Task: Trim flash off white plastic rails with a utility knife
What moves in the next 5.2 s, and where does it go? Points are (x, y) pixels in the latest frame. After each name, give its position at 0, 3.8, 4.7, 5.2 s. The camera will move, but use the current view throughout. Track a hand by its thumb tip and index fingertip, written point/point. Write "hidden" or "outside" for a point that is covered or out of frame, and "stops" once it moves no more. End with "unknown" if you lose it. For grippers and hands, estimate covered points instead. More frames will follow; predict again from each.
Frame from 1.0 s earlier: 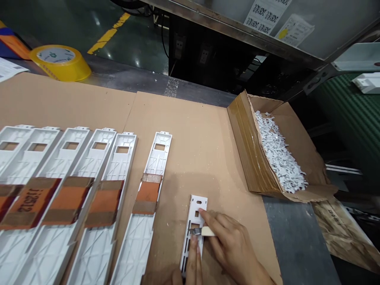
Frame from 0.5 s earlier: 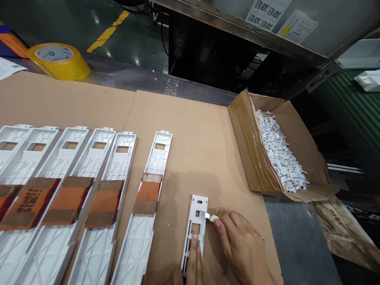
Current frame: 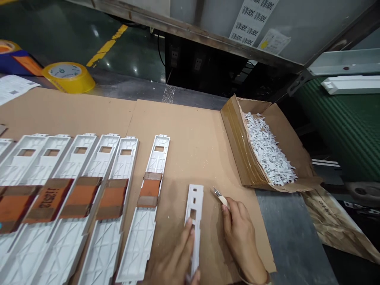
utility knife with cream handle: (223, 199) hidden outside outside
white ribbed rail with square hole: hidden (139, 188) outside outside
left hand: (190, 260)/(195, 232) (190, 284)/(202, 226) outside outside

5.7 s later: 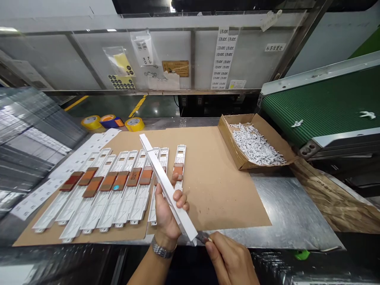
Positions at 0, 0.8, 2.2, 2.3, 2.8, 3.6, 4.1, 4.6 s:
utility knife with cream handle: (206, 239) (207, 243) (217, 222) (217, 222) (217, 223) (218, 222) (264, 220) (247, 217)
white ribbed rail with square hole: (168, 188) (173, 191) (152, 183) (153, 184) (152, 184) (153, 185) (184, 203) (165, 196)
left hand: (163, 184)/(176, 175) (169, 185)/(181, 178) (194, 197)/(166, 179) (195, 198)/(165, 180) (195, 200)/(169, 184) (193, 199)/(165, 182) (175, 222)/(187, 206) unknown
right hand: (209, 243)/(213, 257) (209, 248)/(216, 264) (222, 231)/(219, 213) (222, 231)/(220, 213) (223, 232)/(221, 214) (225, 230)/(223, 213) (247, 215)/(253, 192) (232, 218)/(233, 218)

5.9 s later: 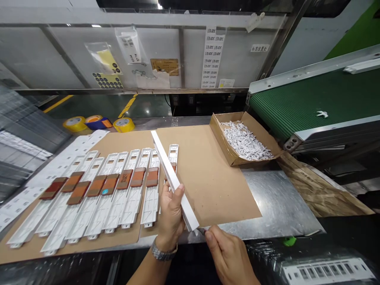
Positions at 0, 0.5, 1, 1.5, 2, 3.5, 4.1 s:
utility knife with cream handle: (204, 231) (205, 232) (205, 234) (214, 237) (214, 225) (225, 215) (228, 191)
white ribbed rail with square hole: (174, 181) (177, 183) (179, 183) (172, 177) (163, 182) (164, 184) (201, 199)
left hand: (185, 184)/(178, 176) (187, 185)/(180, 177) (188, 184)/(182, 177) (179, 185)/(176, 177) (178, 187)/(162, 174) (185, 192)/(165, 178) (198, 216)/(191, 198)
right hand: (207, 232)/(212, 250) (208, 233)/(214, 252) (208, 234)/(215, 253) (220, 239)/(210, 244) (217, 236)/(212, 215) (227, 224)/(225, 206) (228, 197)/(226, 186)

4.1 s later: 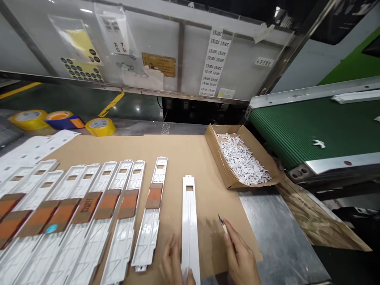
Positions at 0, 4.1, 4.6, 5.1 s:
utility knife with cream handle: (224, 227) (212, 203) (221, 202) (273, 214)
white ribbed rail with square hole: (190, 236) hidden (190, 230) (195, 223)
right hand: (225, 237)/(223, 220) (216, 202)/(210, 201) (225, 204)/(220, 203) (273, 223)/(269, 212)

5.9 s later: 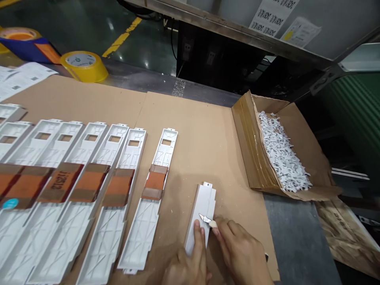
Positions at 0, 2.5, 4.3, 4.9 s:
utility knife with cream handle: (212, 224) (216, 194) hidden hidden
left hand: (207, 268)/(203, 232) (199, 258)/(202, 233) unknown
right hand: (217, 229)/(216, 223) (221, 194)/(224, 199) outside outside

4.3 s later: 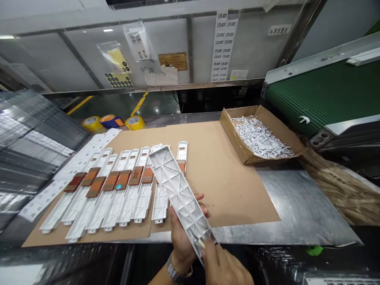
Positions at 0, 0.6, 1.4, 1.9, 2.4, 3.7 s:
utility knife with cream handle: (202, 245) (202, 250) (193, 249) hidden hidden (211, 180)
white ribbed rail with square hole: (183, 204) (179, 206) (174, 208) (173, 208) (173, 206) (152, 191)
left hand: (172, 204)/(199, 195) (169, 208)/(195, 196) (163, 209)/(187, 196) (161, 210)/(185, 196) (159, 203)/(179, 192) (148, 199)/(164, 202)
right hand: (206, 246)/(207, 244) (209, 250)/(206, 250) (206, 250)/(200, 251) unknown

